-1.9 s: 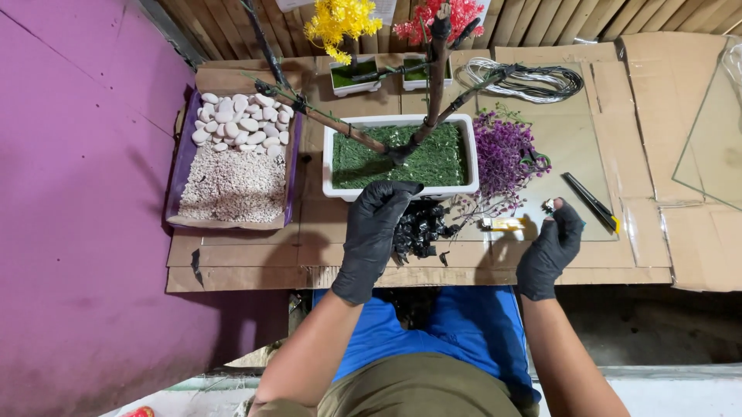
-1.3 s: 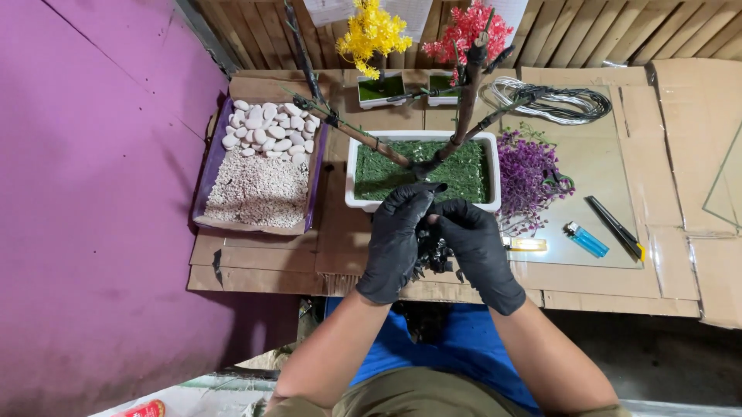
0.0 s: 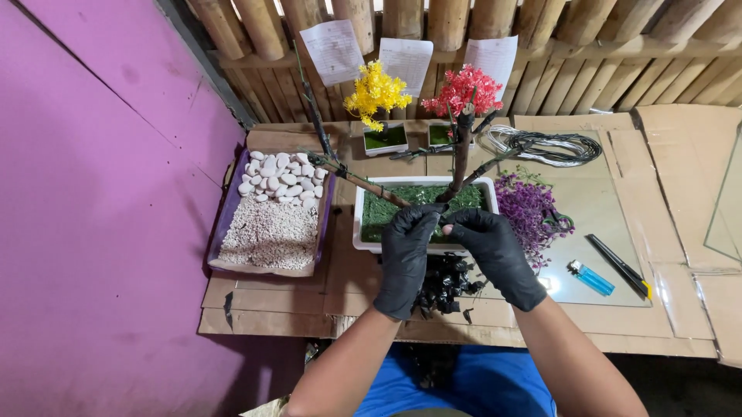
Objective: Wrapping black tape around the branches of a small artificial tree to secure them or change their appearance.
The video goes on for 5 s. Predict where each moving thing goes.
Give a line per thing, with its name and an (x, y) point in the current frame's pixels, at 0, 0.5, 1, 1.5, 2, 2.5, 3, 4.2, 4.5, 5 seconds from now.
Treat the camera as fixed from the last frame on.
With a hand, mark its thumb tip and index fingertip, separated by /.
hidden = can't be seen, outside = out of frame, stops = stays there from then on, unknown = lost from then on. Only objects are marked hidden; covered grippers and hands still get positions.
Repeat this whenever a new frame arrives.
black tape strip: (441, 208) (426, 209) (428, 205) (429, 200) (443, 207) (451, 208) (452, 194) (423, 186) (419, 184) (411, 172)
left hand: (440, 210)/(437, 201) (412, 211)/(406, 199) (437, 249)/(426, 212) (450, 228)/(431, 191) (439, 212)/(436, 193) (432, 205)/(439, 200) (431, 203)/(435, 189) (442, 191)/(451, 196) stops
right hand: (435, 228)/(437, 221) (440, 214)/(443, 211) (437, 209)/(445, 213) (435, 201)/(442, 208) (443, 217)/(451, 215) (453, 219)/(456, 216) (458, 203)/(459, 195) (429, 171)/(425, 169) (419, 172)/(413, 171) (412, 142)/(406, 136)

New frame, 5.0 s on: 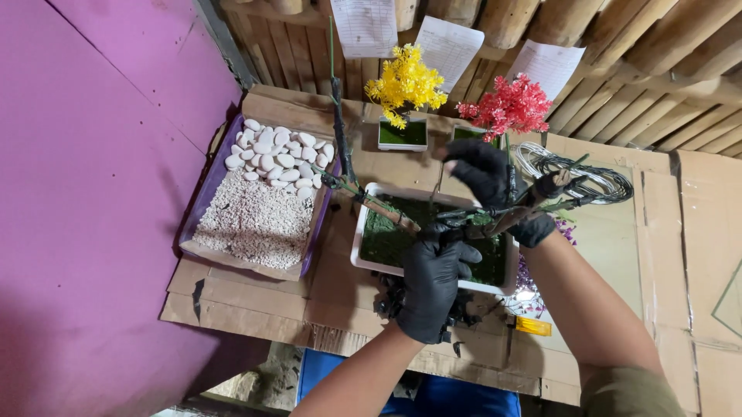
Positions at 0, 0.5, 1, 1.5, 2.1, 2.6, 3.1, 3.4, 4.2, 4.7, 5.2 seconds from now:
black tape strip: (436, 197) (436, 225) (445, 216) (445, 236) (472, 252) (486, 263) (484, 266) (479, 251) (482, 244) (479, 230) (471, 225)
left hand: (464, 233)/(474, 236) (470, 236)/(459, 233) (466, 233)/(457, 230) (470, 236)/(467, 237) (459, 231)/(464, 222) (475, 244)/(469, 224) (474, 240)/(466, 217) (474, 237)/(468, 217) (464, 236)/(470, 225) (456, 235)/(463, 219) (451, 233)/(459, 214)
right hand: (445, 163)/(439, 153) (451, 259)/(455, 227) (450, 226)/(456, 221) (457, 252)/(451, 240) (489, 280)/(478, 271) (506, 291)/(501, 286) (518, 257)/(523, 241) (476, 263)/(483, 256) (492, 260)/(495, 254) (498, 238)/(503, 232) (480, 213)/(482, 212)

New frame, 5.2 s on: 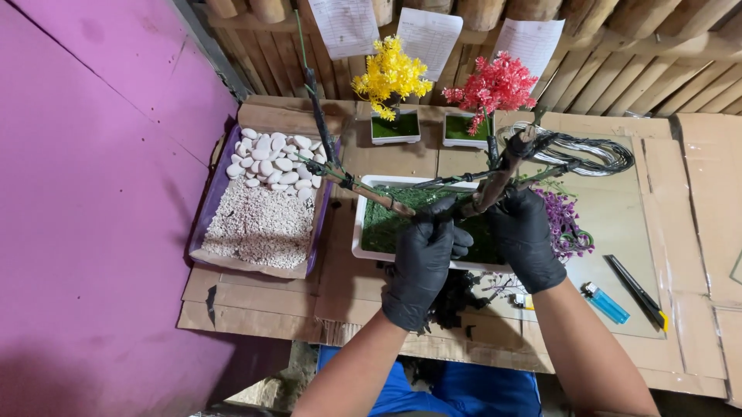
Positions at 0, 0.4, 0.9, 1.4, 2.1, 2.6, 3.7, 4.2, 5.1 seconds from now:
black tape strip: (466, 208) (465, 207) (451, 202) (444, 203) (465, 210) (466, 210) (463, 219) (468, 222) (462, 227)
left hand: (446, 218)/(453, 199) (446, 206)/(462, 215) (457, 203)/(465, 230) (456, 211)/(465, 213) (453, 213)/(457, 208) (447, 217)/(453, 205) (457, 228)/(463, 222) (467, 234)/(469, 227) (454, 261)/(463, 245)
right hand: (475, 196)/(476, 195) (481, 193)/(476, 187) (470, 192)/(465, 185) (451, 189)/(443, 180) (463, 206)/(468, 202) (471, 200)/(471, 201) (499, 244)/(510, 231) (489, 239)/(485, 230) (462, 228)/(466, 231)

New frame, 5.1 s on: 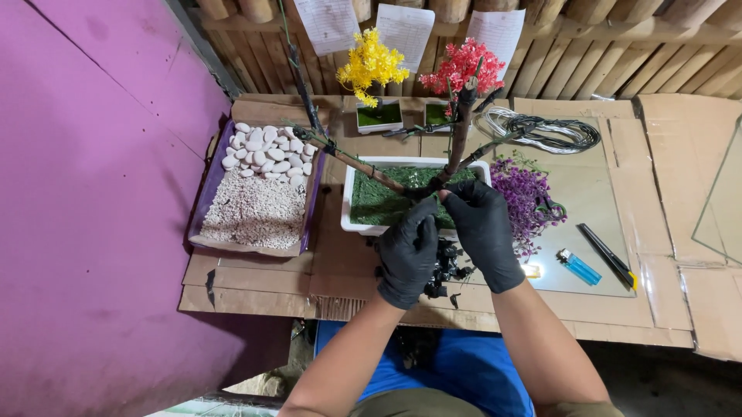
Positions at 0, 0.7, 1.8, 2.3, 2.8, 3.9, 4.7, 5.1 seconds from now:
black tape strip: (436, 189) (450, 189) (445, 176) (439, 170) (438, 173) stops
left hand: (429, 216)/(436, 200) (428, 185)/(433, 175) (433, 177)/(437, 175) (438, 174)/(441, 170) (440, 176)/(443, 176) (440, 176)/(444, 167) (428, 177)/(433, 157) (431, 173)/(434, 160)
right hand: (438, 193)/(442, 197) (458, 202)/(461, 193) (448, 171)/(450, 166) (445, 148)/(445, 146) (452, 134)/(452, 126) (440, 186)/(446, 173) stops

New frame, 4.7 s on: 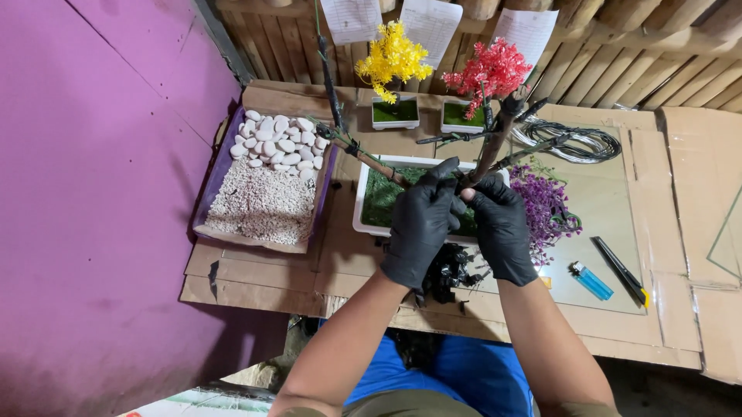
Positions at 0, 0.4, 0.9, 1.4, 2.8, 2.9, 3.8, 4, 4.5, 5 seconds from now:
yellow lighter: (544, 281) (544, 281) (544, 281) (544, 281) (544, 281) (544, 281) (544, 281) (544, 281) (544, 281) (521, 281)
left hand: (452, 183)/(457, 163) (454, 179)/(457, 166) (450, 183)/(458, 184) (453, 189)/(460, 177) (447, 196)/(458, 181) (453, 197)/(463, 184) (455, 162)/(463, 136) (452, 150)/(459, 127) (441, 144)/(451, 128) (430, 150)/(444, 139)
right hand: (457, 191)/(463, 180) (458, 190)/(464, 179) (459, 189)/(464, 179) (460, 187)/(464, 178) (446, 193)/(463, 176) (446, 191)/(464, 176) (457, 185)/(465, 180) (458, 187)/(465, 183) (452, 197)/(464, 178) (529, 293)/(526, 271)

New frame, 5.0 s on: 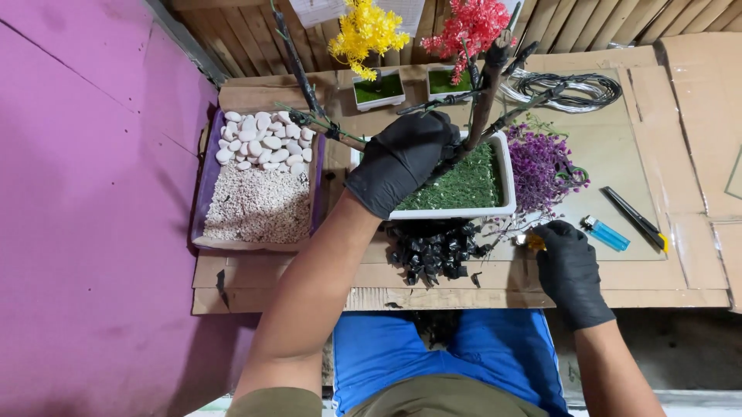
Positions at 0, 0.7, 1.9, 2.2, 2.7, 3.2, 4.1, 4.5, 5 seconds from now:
yellow lighter: (531, 241) (534, 224) (483, 183) (478, 179) (470, 174) (491, 204) (483, 189) (479, 183) (482, 174)
left hand: (418, 120)/(431, 106) (423, 117)/(427, 102) (436, 129)/(448, 111) (443, 135)/(453, 112) (455, 145)/(455, 115) (468, 165)/(455, 144) (458, 156)/(441, 147) (462, 163)/(446, 151) (464, 161)/(448, 149)
right hand: (540, 252)/(535, 230) (536, 236)/(540, 212) (465, 183)/(475, 176) (458, 178)/(472, 177) (448, 174)/(469, 174) (467, 202)/(491, 199) (448, 186)/(470, 182) (451, 179)/(465, 193) (450, 173)/(477, 171)

